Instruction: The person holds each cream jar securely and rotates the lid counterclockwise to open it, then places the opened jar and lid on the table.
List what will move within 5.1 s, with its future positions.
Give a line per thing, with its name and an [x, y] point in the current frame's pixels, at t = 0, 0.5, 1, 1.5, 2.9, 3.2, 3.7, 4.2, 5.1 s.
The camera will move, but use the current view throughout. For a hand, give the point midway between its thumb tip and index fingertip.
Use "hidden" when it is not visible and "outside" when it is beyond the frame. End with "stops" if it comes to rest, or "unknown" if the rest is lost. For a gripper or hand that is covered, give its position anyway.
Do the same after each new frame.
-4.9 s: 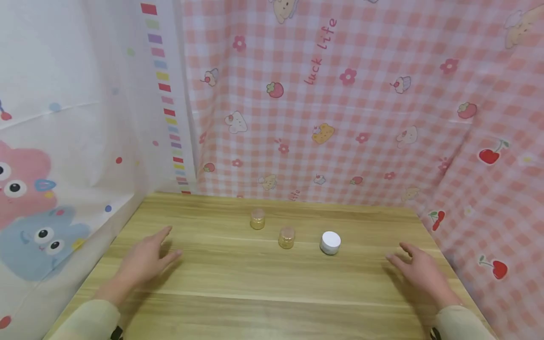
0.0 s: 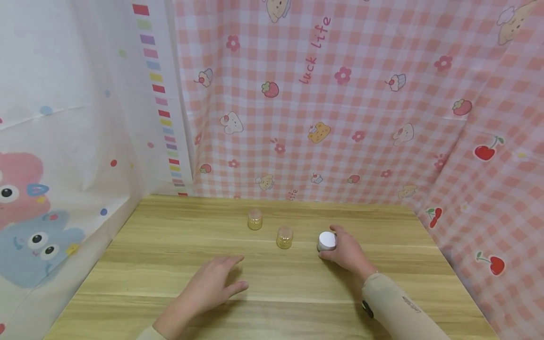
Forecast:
pale green cream jar: [326, 246] [330, 246] [332, 248] [329, 252] [296, 268] stops
white jar lid: [327, 240] [331, 238] [333, 239] [327, 243] [289, 259] [283, 264] stops
right hand: [322, 238] [324, 239] [326, 241] [321, 244] [289, 262] [283, 266] [281, 266] stops

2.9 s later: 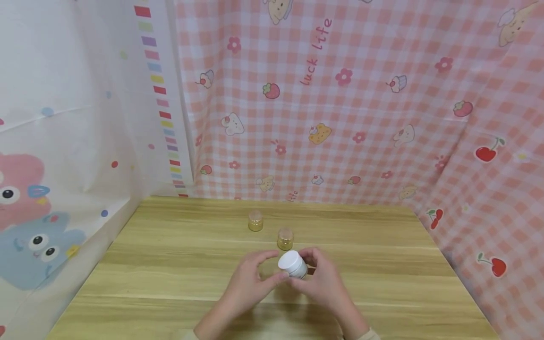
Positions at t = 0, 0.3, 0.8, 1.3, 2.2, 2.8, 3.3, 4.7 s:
right hand: [290, 263] [284, 267] [282, 268] [279, 266] [282, 264] [281, 263] [280, 268] [282, 268]

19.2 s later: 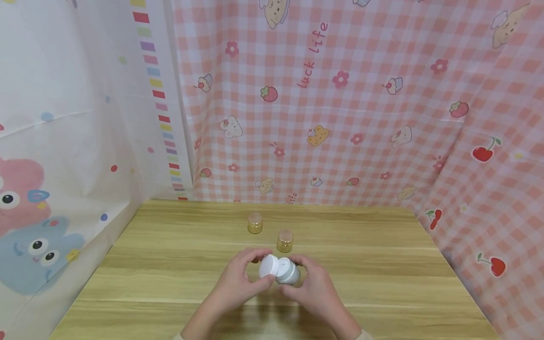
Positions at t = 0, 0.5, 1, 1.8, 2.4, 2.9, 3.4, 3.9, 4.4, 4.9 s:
pale green cream jar: [288, 272] [297, 271] [310, 275] [338, 273] [350, 255] stops
white jar lid: [269, 267] [268, 268] [273, 273] [284, 280] [300, 272] [307, 265] [311, 264] [315, 263] [316, 262] [320, 259]
left hand: [273, 261] [271, 262] [274, 268] [286, 273] [302, 267] [308, 260] [312, 259] [316, 258] [317, 257] [320, 255]
right hand: [281, 269] [291, 267] [302, 271] [330, 269] [344, 252] stops

